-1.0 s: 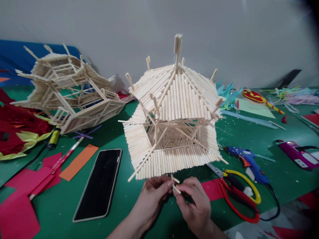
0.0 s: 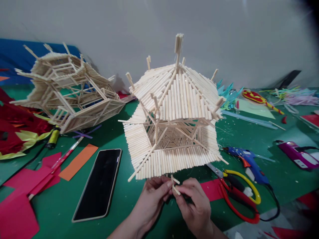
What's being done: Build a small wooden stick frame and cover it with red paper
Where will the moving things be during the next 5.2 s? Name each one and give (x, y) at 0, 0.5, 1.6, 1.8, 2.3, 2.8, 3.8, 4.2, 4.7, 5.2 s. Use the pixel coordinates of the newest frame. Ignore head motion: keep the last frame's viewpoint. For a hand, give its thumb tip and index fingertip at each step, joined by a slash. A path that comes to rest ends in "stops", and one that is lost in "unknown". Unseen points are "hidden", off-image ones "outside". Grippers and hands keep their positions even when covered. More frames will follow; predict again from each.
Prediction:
small wooden stick frame: (175, 185) (175, 184) (175, 185) (175, 185) (175, 185) (175, 186) (172, 182) (172, 178) (172, 179) (172, 181)
left hand: (174, 182)/(174, 185) (173, 182)/(174, 184) (173, 182)/(173, 185) (173, 183)/(174, 186) (173, 182)/(173, 186) (173, 182)/(173, 185) (171, 180)/(171, 182) (167, 178)/(165, 178) (167, 180)/(165, 179) (169, 181)/(166, 181)
right hand: (178, 192)/(175, 191) (178, 192)/(175, 191) (178, 192)/(175, 192) (178, 192)/(175, 191) (177, 192)/(175, 191) (177, 192)/(175, 191) (177, 195)/(179, 185) (193, 185)/(191, 177) (190, 182)/(187, 177) (181, 188)/(179, 190)

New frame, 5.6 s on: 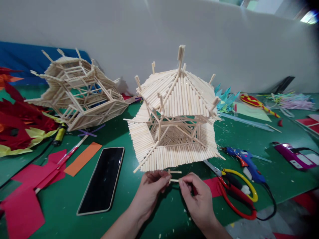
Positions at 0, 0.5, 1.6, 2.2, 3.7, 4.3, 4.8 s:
small wooden stick frame: (173, 177) (173, 173) (163, 187) (161, 179) stops
red paper strip: (214, 187) (214, 187) (214, 187) (214, 188) (202, 212) (200, 211) (195, 214)
left hand: (171, 175)/(169, 177) (168, 173)/(167, 175) (158, 185)/(158, 192) (156, 178)/(155, 184) (191, 205)/(191, 215) (191, 202)/(187, 219) (189, 204)/(189, 223)
right hand: (181, 183)/(180, 187) (185, 181)/(181, 179) (212, 189)/(205, 174) (210, 182)/(210, 186) (195, 198)/(195, 206) (192, 196)/(194, 205) (191, 196)/(190, 201)

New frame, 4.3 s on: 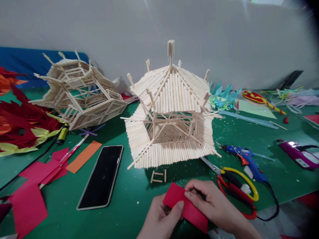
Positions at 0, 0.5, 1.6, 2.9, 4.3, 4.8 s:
red paper strip: (186, 206) (182, 211) (177, 197) (182, 206) (167, 199) (165, 196)
left hand: (185, 199)/(181, 216) (184, 201)/(183, 220) (167, 184)/(169, 200) (175, 196)/(178, 191) (162, 203)/(167, 202) (162, 200)/(166, 205)
right hand: (187, 193)/(189, 203) (186, 193)/(185, 199) (178, 181)/(175, 181) (183, 187)/(182, 187) (173, 204)/(174, 206) (176, 197)/(175, 200)

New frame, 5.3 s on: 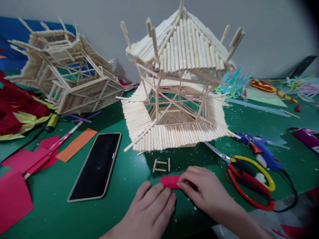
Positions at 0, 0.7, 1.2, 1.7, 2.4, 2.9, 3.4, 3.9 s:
left hand: (170, 209)/(176, 199) (182, 225)/(179, 201) (182, 224)/(179, 200) (181, 224)/(179, 201) (176, 219)/(176, 201) (184, 223)/(177, 194) (186, 227)/(176, 195) (175, 213)/(175, 195)
right hand: (182, 182)/(181, 188) (181, 183)/(183, 189) (182, 183)/(183, 187) (190, 180)/(189, 176) (194, 185)/(193, 190) (194, 183)/(198, 190) (193, 189)/(188, 180) (181, 209)/(174, 189)

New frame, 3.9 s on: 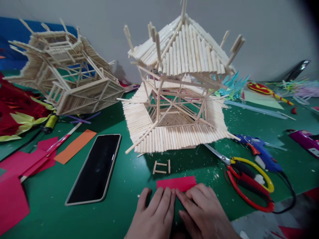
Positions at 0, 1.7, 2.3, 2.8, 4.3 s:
red paper strip: (176, 185) (175, 185) (173, 186) (171, 190) (171, 190)
left hand: (176, 216)/(175, 197) (170, 218)/(176, 204) (170, 220)/(177, 207) (160, 193)/(165, 181) (159, 203)/(167, 192)
right hand: (182, 212)/(174, 191) (204, 204)/(196, 187) (179, 185)/(179, 181) (178, 185)/(179, 187) (185, 191)/(177, 187)

